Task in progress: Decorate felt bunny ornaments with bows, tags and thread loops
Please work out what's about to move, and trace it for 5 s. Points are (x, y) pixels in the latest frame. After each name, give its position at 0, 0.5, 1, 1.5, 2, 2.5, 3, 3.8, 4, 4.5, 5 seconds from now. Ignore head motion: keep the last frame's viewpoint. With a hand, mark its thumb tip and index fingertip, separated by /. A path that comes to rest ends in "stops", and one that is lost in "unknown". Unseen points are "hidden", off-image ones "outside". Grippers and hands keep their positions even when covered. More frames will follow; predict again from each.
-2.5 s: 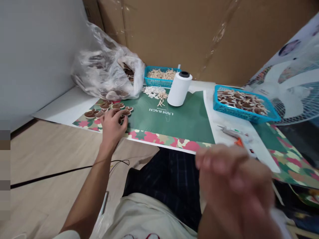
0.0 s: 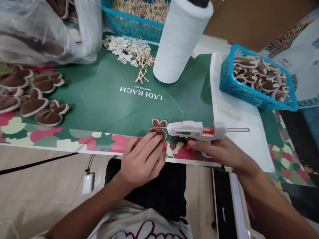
white hot glue gun: (198, 131) (199, 133) (200, 132) (201, 132) (203, 133) (218, 141) (208, 141) (209, 141) (210, 140) (211, 140) (212, 145)
right hand: (187, 143)/(189, 146) (188, 144)/(191, 150) (189, 146)/(195, 151) (189, 145)/(193, 149) (191, 149)/(194, 150) (202, 149)/(200, 152) (194, 152)/(191, 147) (195, 151)/(197, 152) (197, 150)/(198, 151) (197, 151)/(200, 155) (197, 154)/(198, 157)

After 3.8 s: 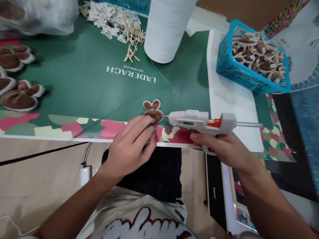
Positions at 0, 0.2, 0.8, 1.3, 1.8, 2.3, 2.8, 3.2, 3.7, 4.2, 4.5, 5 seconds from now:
white hot glue gun: (203, 123) (204, 122) (205, 122) (206, 126) (221, 109) stops
brown felt bunny: (153, 112) (153, 112) (153, 112) (153, 111) (132, 105) (128, 106) (130, 106) (130, 106) (130, 106) (133, 105) stops
small beige bow: (129, 54) (129, 54) (129, 54) (129, 54) (129, 54) (121, 59) (115, 78) (125, 73) (127, 90) (130, 96) stops
left hand: (152, 135)/(159, 132) (152, 135)/(159, 132) (152, 135)/(160, 132) (152, 134)/(159, 131) (131, 127)/(136, 121) (120, 125)/(127, 121) (112, 83)/(102, 64) (122, 73)/(119, 68) (127, 88)/(121, 85) (130, 93)/(127, 91) (130, 93)/(127, 94) (129, 96)/(129, 96)
right hand: (190, 135)/(191, 136) (191, 134)/(192, 135) (191, 134)/(194, 138) (191, 137)/(192, 140) (229, 103)/(231, 123) (129, 52)/(123, 61) (126, 76)/(122, 82) (125, 76)/(121, 76) (131, 89)/(128, 97) (134, 95)/(132, 103) (135, 99)/(132, 99) (129, 96)/(133, 100)

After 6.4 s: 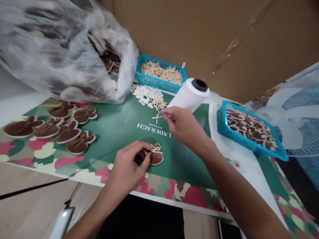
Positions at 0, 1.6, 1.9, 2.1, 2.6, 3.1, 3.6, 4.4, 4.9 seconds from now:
small white tag: hidden hidden hidden (147, 119) (166, 174) (168, 178) (166, 159) (166, 160) (163, 158)
right hand: (165, 115)/(159, 116) (153, 105)/(146, 108) (152, 104)/(147, 101) (151, 119)/(146, 121) (172, 185)/(171, 187) (174, 180)/(173, 185) (171, 158)/(169, 163) (174, 168)/(167, 160) (167, 172)/(163, 157)

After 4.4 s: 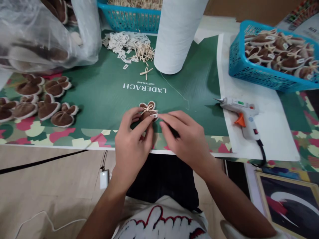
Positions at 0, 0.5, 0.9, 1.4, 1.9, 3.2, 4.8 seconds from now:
brown felt bunny: (149, 113) (148, 112) (148, 112) (146, 112) (146, 112) (148, 113) (259, 29)
left hand: (151, 124)/(156, 116) (151, 123)/(156, 116) (151, 124)/(156, 117) (150, 124)/(155, 117) (149, 124)/(154, 118) (148, 125)/(153, 119) (137, 124)/(138, 117)
right hand: (165, 122)/(157, 117) (159, 129)/(154, 116) (158, 129)/(153, 116) (162, 128)/(154, 114) (162, 128)/(153, 114) (160, 118)/(149, 101) (271, 29)/(261, 13)

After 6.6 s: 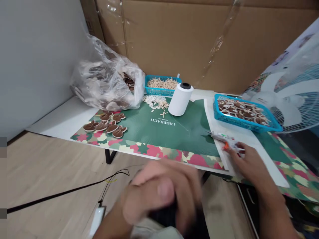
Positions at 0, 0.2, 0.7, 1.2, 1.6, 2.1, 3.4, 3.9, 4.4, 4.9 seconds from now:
white hot glue gun: (228, 142) (227, 142) (233, 138) (213, 136) (201, 139) (199, 139) (201, 138) (201, 140) (209, 144) (203, 146)
brown felt bunny: (119, 132) (119, 130) (169, 135) (172, 139) (173, 139) stops
left hand: (158, 157)/(156, 156) (133, 137)/(133, 131) (175, 146)/(180, 138) (175, 149)/(180, 142) (176, 150)/(180, 143) (176, 150)/(181, 144) stops
right hand: (227, 147)/(232, 143) (226, 145)/(235, 142) (231, 147)/(232, 149) (208, 145)/(203, 145) (198, 148)/(197, 150) (197, 148)/(196, 150) (199, 149)/(200, 150) (199, 150)/(199, 152) (204, 154)/(202, 155) (200, 157)/(200, 159)

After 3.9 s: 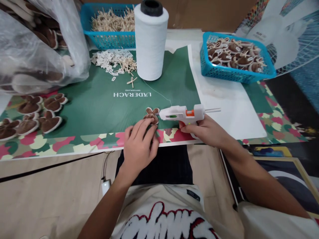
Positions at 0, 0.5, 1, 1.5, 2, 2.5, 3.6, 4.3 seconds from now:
white hot glue gun: (183, 115) (193, 120) (186, 123) (187, 123) (189, 123) (190, 122) (235, 105) (244, 109)
brown felt bunny: (152, 116) (153, 116) (153, 117) (152, 118) (153, 118) (154, 117) (148, 117) (143, 123)
left hand: (154, 135)/(159, 127) (153, 135)/(157, 127) (154, 135)/(157, 130) (154, 135)/(157, 131) (154, 135)/(158, 131) (154, 135)/(158, 130) (150, 137)/(155, 134) (150, 139)/(154, 136)
right hand: (181, 128)/(182, 129) (187, 132)/(185, 133) (183, 136)/(184, 137) (184, 136)/(186, 138) (186, 136)/(189, 139) (187, 135)/(187, 136) (227, 107)/(234, 119) (134, 81)/(133, 88)

